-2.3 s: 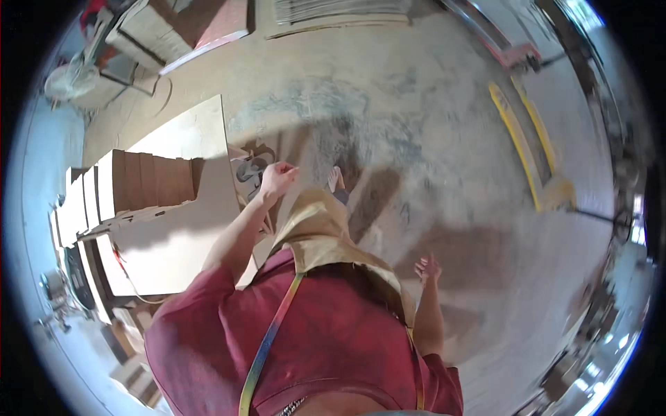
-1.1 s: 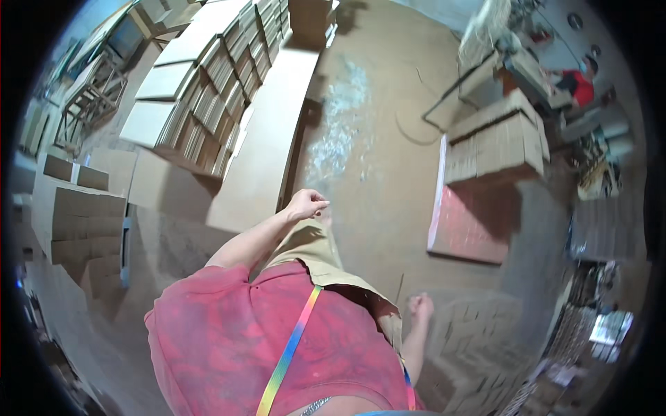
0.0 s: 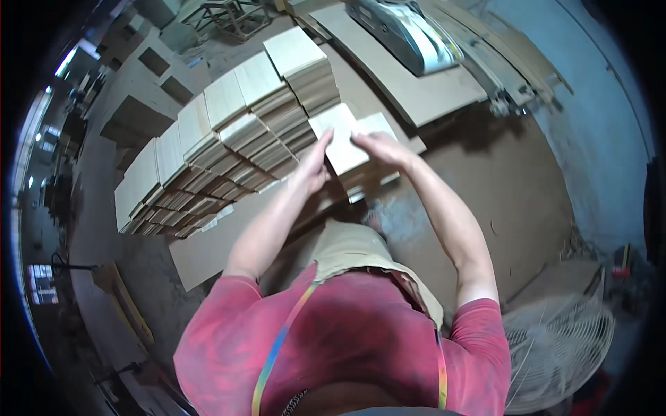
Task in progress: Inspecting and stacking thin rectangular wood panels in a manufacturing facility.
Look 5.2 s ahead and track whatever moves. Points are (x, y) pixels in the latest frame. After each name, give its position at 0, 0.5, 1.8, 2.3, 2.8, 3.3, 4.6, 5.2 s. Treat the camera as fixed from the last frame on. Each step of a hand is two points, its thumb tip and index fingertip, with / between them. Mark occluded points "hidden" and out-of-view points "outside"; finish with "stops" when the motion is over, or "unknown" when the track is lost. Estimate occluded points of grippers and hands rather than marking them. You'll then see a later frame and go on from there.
stack of thin wood panels: (339, 138) (312, 195) (399, 123) (400, 131) (406, 143) (405, 137) (409, 156) (412, 149)
thin wood panel: hidden hidden hidden (459, 122) (447, 105) hidden hidden hidden
left hand: (328, 131)/(340, 142) (308, 193)/(314, 205) (384, 107)/(379, 109) (383, 127)/(372, 114) (385, 132)/(374, 126) (371, 123)/(375, 124) (387, 144)/(386, 139) (390, 136)/(381, 131)
right hand: (355, 139)/(363, 151) (328, 199)/(340, 200) (409, 133)/(416, 116) (460, 141)/(466, 128) (432, 115)/(435, 103) (419, 155)/(419, 128) (451, 146)/(458, 128) (456, 156)/(465, 133)

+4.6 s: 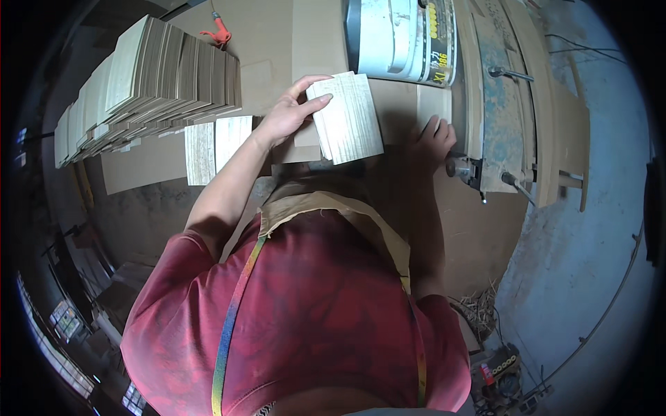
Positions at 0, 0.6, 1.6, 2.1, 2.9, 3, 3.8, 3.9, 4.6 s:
stack of thin wood panels: (347, 118) (358, 111) (352, 110) (362, 104) (355, 109) (355, 109) (342, 109) (341, 108) (356, 107)
thin wood panel: hidden hidden hidden (369, 100) (442, 91) (442, 91) hidden hidden hidden
thin wood panel: hidden hidden hidden hidden (374, 104) (369, 110) (440, 95) (440, 95) hidden
thin wood panel: hidden hidden hidden hidden hidden hidden (374, 109) (378, 115) (442, 92)
left hand: (327, 96)/(334, 88) (339, 88)/(337, 77) (340, 92)/(336, 73) (349, 83)/(347, 68) (349, 90)/(344, 73) (348, 87)/(345, 71) (345, 98)/(338, 72) (345, 99)/(339, 72) (349, 97)/(346, 70)
right hand: (415, 127)/(434, 116) (409, 142)/(434, 127) (418, 106)/(434, 96) (354, 135)/(380, 102) (360, 129)/(380, 105) (361, 136)/(383, 111) (351, 134)/(378, 104) (364, 141)/(392, 114) (359, 127)/(380, 99)

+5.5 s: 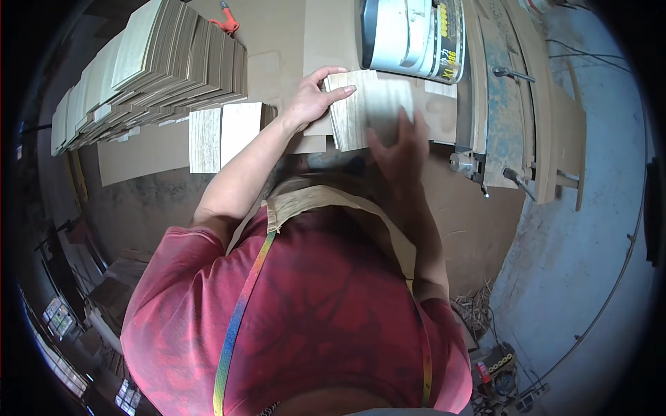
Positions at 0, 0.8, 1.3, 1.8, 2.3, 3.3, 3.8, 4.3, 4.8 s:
stack of thin wood panels: (350, 109) (355, 110) (353, 105) (347, 110) (362, 113) (355, 112) (366, 110) (356, 116) (358, 114)
thin wood panel: (389, 110) (439, 87) hidden hidden hidden hidden hidden hidden hidden
thin wood panel: hidden (421, 128) (434, 96) hidden hidden hidden hidden hidden hidden
thin wood panel: hidden hidden hidden hidden hidden hidden (374, 109) (431, 105) hidden
left hand: (348, 97)/(346, 74) (350, 94)/(347, 73) (346, 92)/(341, 70) (336, 96)/(337, 75) (359, 97)/(351, 80) (352, 92)/(353, 81) (356, 73)/(355, 74) (343, 99)/(345, 83) (348, 96)/(347, 84)
right hand: (372, 133)/(399, 110) (399, 143)/(425, 127) (365, 109)/(386, 87) (414, 110)/(431, 100) (393, 147)/(419, 129) (419, 103)/(433, 93) (359, 135)/(376, 115) (411, 125)/(428, 115) (408, 141)/(430, 128)

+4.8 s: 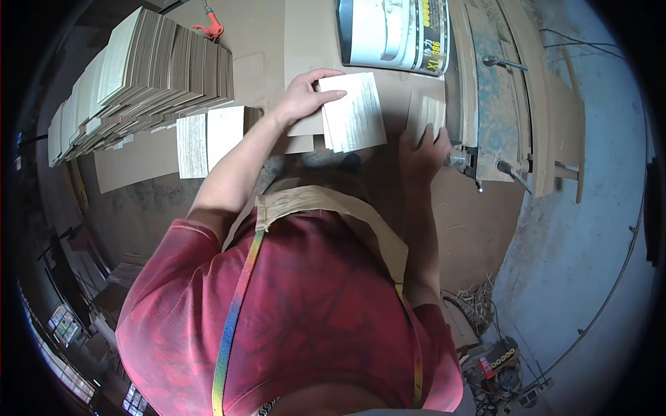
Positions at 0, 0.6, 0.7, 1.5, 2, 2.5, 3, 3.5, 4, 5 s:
thin wood panel: (427, 116) (428, 78) hidden hidden hidden hidden hidden hidden hidden hidden
thin wood panel: hidden (412, 118) (426, 115) hidden hidden hidden hidden hidden hidden hidden
thin wood panel: hidden hidden hidden hidden (396, 115) (430, 88) hidden hidden hidden hidden
right hand: (403, 136)/(425, 122) (389, 140)/(414, 124) (407, 134)/(428, 122) (412, 115)/(429, 104) (381, 139)/(400, 121) (351, 117)/(372, 98) (412, 97)/(428, 88) (367, 131)/(386, 116) (377, 110)/(394, 97) (383, 154)/(404, 136)

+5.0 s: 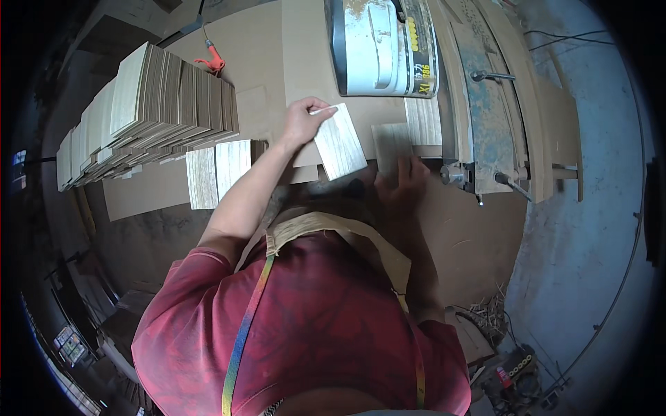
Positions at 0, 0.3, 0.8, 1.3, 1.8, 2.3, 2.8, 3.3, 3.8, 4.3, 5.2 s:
stack of thin wood panels: (338, 141) (329, 134) (339, 130) (336, 131) (355, 123) (353, 130) (348, 134) (348, 140) (366, 132) (356, 151) (425, 116)
thin wood panel: (392, 149) (399, 141) (420, 109) hidden hidden hidden hidden hidden hidden hidden hidden
thin wood panel: hidden hidden hidden (408, 135) (421, 100) hidden hidden hidden hidden hidden hidden
thin wood panel: hidden hidden hidden hidden hidden hidden (408, 129) (422, 119) (423, 94) hidden hidden
left hand: (332, 113)/(328, 109) (316, 118)/(320, 107) (325, 116)/(326, 109) (323, 111)/(321, 105) (338, 112)/(335, 107) (334, 113)/(329, 110) (324, 117)/(327, 112) (324, 122)/(328, 116) (351, 112)/(343, 114) (347, 122)/(338, 126) (346, 135)/(348, 138)
right hand: (379, 176)/(397, 157) (385, 175)/(401, 158) (404, 121)/(417, 109) (388, 153)/(403, 138) (355, 140)/(367, 121) (405, 111)/(419, 101) (394, 154)/(410, 139) (406, 138)/(423, 129) (368, 152)/(383, 135) (404, 148)/(415, 131) (409, 136)/(420, 123)

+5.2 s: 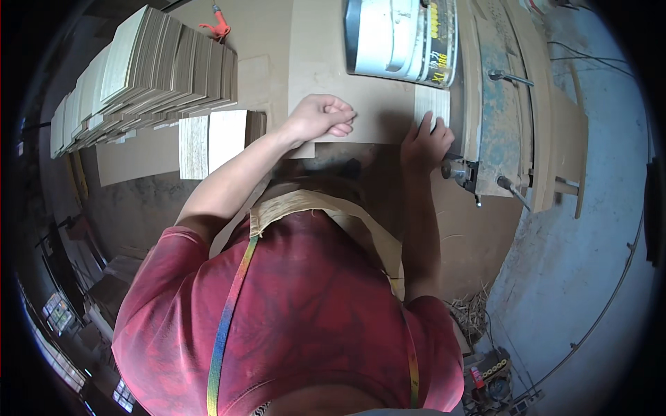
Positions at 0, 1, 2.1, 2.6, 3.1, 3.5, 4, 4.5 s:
stack of thin wood panels: (227, 137) (263, 146) (355, 132) (345, 109) (344, 118) (354, 113) (353, 120) (350, 124)
thin wood panel: hidden hidden hidden hidden (430, 110) (437, 96) hidden hidden
thin wood panel: hidden hidden hidden hidden hidden (368, 103) (433, 107) hidden
left hand: (350, 116)/(351, 119) (300, 169)/(289, 139) (354, 100)/(353, 73) (344, 88)/(340, 70) (333, 100)/(336, 79) (349, 95)/(345, 77) (338, 98)/(338, 91) (343, 104)/(341, 91)
right hand: (413, 125)/(426, 113) (293, 127)/(302, 105) (391, 101)/(380, 97) (349, 122)/(370, 101) (413, 127)/(430, 119) (357, 123)/(384, 102) (419, 110)/(434, 103) (408, 150)/(430, 138)

